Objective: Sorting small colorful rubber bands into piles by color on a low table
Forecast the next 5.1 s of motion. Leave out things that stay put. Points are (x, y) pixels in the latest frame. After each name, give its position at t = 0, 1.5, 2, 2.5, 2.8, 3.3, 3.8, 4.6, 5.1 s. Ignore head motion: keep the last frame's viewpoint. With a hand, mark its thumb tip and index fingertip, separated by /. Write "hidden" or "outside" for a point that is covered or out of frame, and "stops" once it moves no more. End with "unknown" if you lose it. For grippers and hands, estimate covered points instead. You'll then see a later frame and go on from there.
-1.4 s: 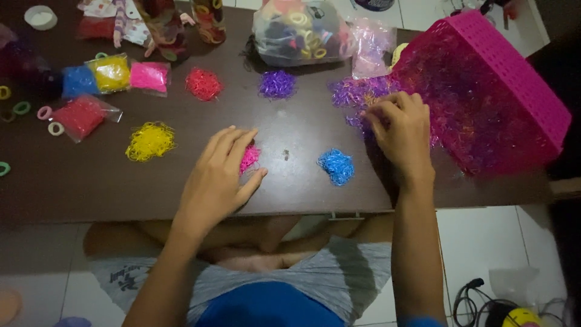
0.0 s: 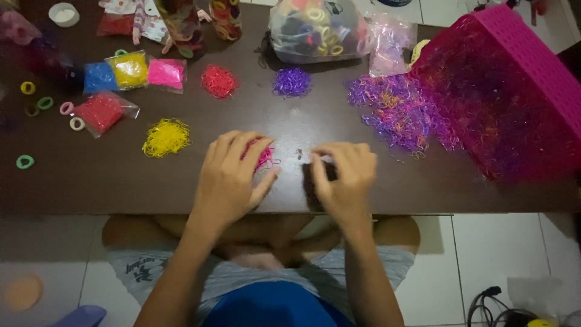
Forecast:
small yellow rubber band: hidden hidden hidden hidden (407, 121) (339, 156) (282, 176) (163, 129) hidden
left hand: (279, 167)/(270, 140) (282, 176)/(281, 142) (281, 177)/(280, 143) (281, 178)/(279, 144) (281, 177)/(279, 143) (284, 178)/(283, 149) (277, 176)/(278, 174) (162, 135)/(157, 128) (185, 142)/(171, 122)
right hand: (314, 153)/(313, 154) (401, 129)/(408, 126) (403, 128)/(408, 122) (404, 124)/(410, 124) (406, 128)/(411, 125) (343, 156)/(339, 157) (283, 176)/(283, 176) (284, 184)/(283, 178) (286, 183)/(285, 178)

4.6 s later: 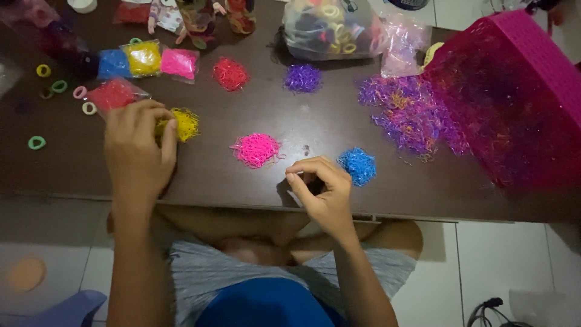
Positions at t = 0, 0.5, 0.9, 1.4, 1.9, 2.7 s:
left hand: (171, 124)/(167, 116) (193, 132)/(181, 111) (289, 162)/(288, 134) (282, 154)/(284, 145) stops
right hand: (289, 177)/(288, 171) (290, 177)/(290, 172) (290, 176)/(289, 177) (381, 134)/(381, 129) (408, 165)/(415, 157) (416, 146)/(417, 142)

